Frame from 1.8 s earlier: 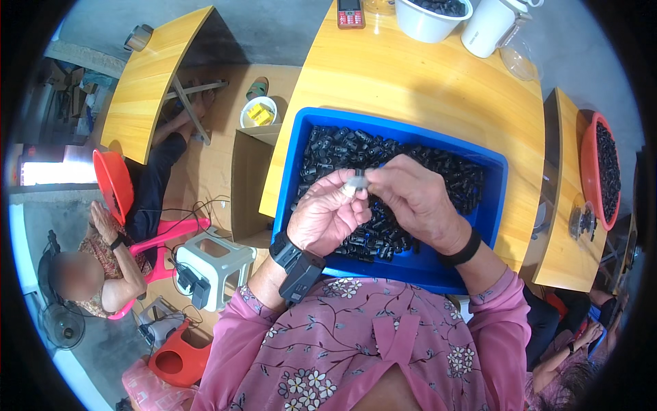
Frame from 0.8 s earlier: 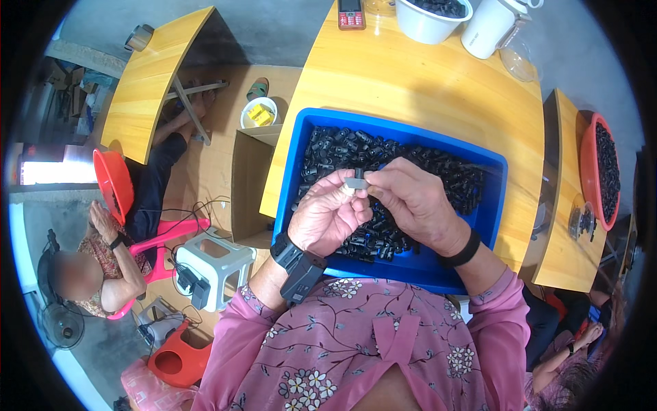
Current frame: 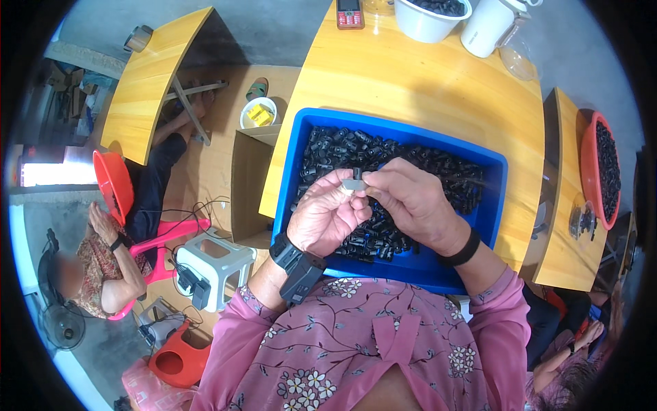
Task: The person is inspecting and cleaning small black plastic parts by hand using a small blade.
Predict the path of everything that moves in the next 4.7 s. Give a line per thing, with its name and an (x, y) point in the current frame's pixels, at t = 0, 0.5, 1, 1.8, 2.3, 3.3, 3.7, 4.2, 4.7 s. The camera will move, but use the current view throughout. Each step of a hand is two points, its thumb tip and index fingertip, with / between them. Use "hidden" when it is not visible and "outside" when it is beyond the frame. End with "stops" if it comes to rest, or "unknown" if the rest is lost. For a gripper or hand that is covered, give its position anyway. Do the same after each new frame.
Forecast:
small blade with pink handle: (357, 185) (361, 173) (386, 173) (380, 167) (375, 162) (361, 186) (360, 184) (360, 184) (376, 161)
small black plastic part: (357, 175) (358, 182) (363, 182) (369, 189) (362, 179) stops
left hand: (345, 184)/(354, 172) (345, 185)/(355, 174) (352, 181)/(363, 177) (360, 186)/(372, 184) (352, 182)/(365, 165) (349, 184)/(355, 166) stops
right hand: (374, 192)/(370, 179) (376, 182)/(374, 169) (376, 183)/(375, 168) (376, 184)/(373, 179) (390, 172)/(383, 163) (376, 192)/(372, 181) (376, 192)/(374, 180) (377, 192)/(373, 181) (381, 179)/(380, 164)

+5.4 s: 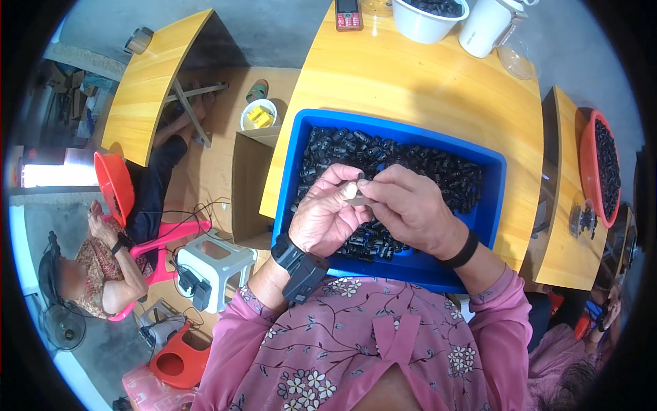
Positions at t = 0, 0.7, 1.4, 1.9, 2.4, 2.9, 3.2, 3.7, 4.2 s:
small blade with pink handle: (361, 200) (380, 185) (387, 182) (374, 163) (357, 187) (358, 183) (359, 184) (382, 152) (374, 171)
right hand: (375, 204)/(367, 187) (370, 197)/(375, 179) (376, 188)/(372, 173) (380, 176)/(377, 164) (373, 192)/(371, 179) (374, 190)/(371, 176) (373, 189)/(370, 176) (386, 171)/(384, 160) (371, 187)/(377, 182)

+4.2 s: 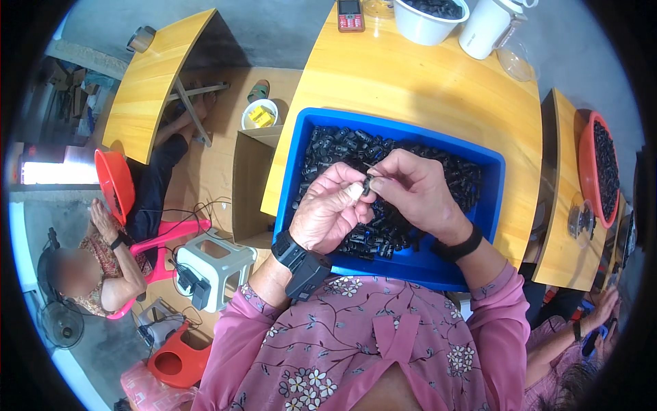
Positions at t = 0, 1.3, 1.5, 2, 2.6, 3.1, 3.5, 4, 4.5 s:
small blade with pink handle: (375, 170) (369, 176) (368, 174) (392, 153) (403, 202) (407, 247) (416, 242) (451, 199) (422, 170)
small black plastic part: (366, 186) (246, 189) (251, 189) hidden hidden hidden hidden hidden hidden
left hand: (353, 182)/(358, 178) (236, 187)/(240, 182) (242, 189)/(246, 185) (253, 188)/(258, 180) (264, 180)/(274, 173) (265, 181)/(278, 172) (267, 184)/(279, 172) (269, 185)/(278, 172) (205, 198)/(203, 179)
right hand: (372, 185)/(377, 180) (377, 187)/(377, 175) (377, 189)/(379, 177) (395, 161)/(394, 157) (393, 214)/(393, 202) (390, 258)/(390, 238) (406, 255)/(404, 241) (437, 216)/(440, 201) (413, 195)/(414, 177)

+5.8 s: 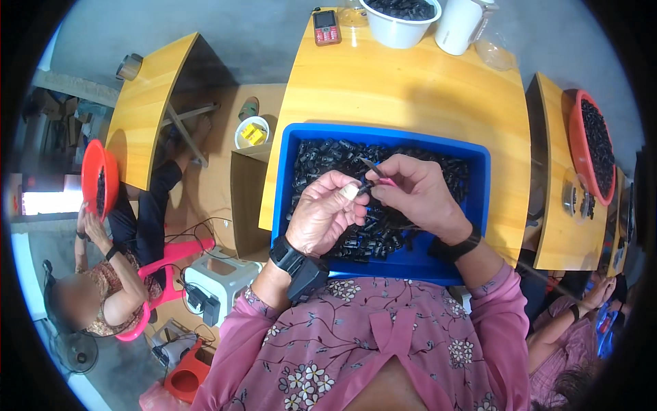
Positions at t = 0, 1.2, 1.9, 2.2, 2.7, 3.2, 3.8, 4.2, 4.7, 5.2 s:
small blade with pink handle: (379, 174) (373, 173) (356, 184) (351, 187) (352, 184) (352, 186) (352, 181) (350, 184) (350, 186) (366, 161)
small black plastic part: (364, 189) (365, 188) (354, 176) (352, 178) (352, 177) (353, 178) (351, 174) (350, 176) (350, 177) (345, 179)
left hand: (350, 187)/(353, 185) (350, 191)/(355, 185) (338, 185)/(348, 170) (336, 186)/(347, 170) (335, 188)/(346, 175) (338, 188)/(347, 177) (335, 184)/(344, 174) (336, 187)/(345, 174) (335, 188)/(344, 176) (335, 181)/(345, 174)
right hand: (374, 189)/(371, 180) (374, 188)/(369, 183) (372, 190)/(364, 178) (368, 192)/(364, 179) (367, 192)/(362, 178) (368, 193)/(364, 180) (369, 188)/(365, 177) (366, 191)/(361, 179) (366, 195)/(361, 181) (378, 175)/(375, 167)

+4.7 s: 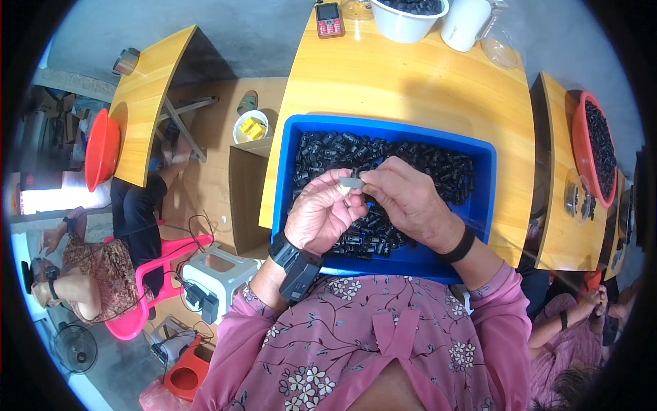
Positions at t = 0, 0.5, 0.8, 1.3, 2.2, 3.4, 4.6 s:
small blade with pink handle: (355, 183) (372, 158) (354, 181) (360, 176) (377, 158) (376, 175) (399, 177)
small black plastic part: (355, 174) (350, 175) (354, 173) (355, 182) (364, 186) (231, 177) hidden
left hand: (340, 185)/(349, 172) (340, 178)/(350, 170) (339, 183)/(348, 171) (341, 181)/(350, 172) (354, 184)/(362, 183) (223, 181)/(227, 175) (355, 187)/(360, 172)
right hand: (372, 192)/(367, 178) (384, 171)/(382, 163) (371, 189)/(367, 176) (377, 185)/(373, 170) (376, 177)/(374, 173) (387, 186)/(389, 179) (381, 183)/(381, 164)

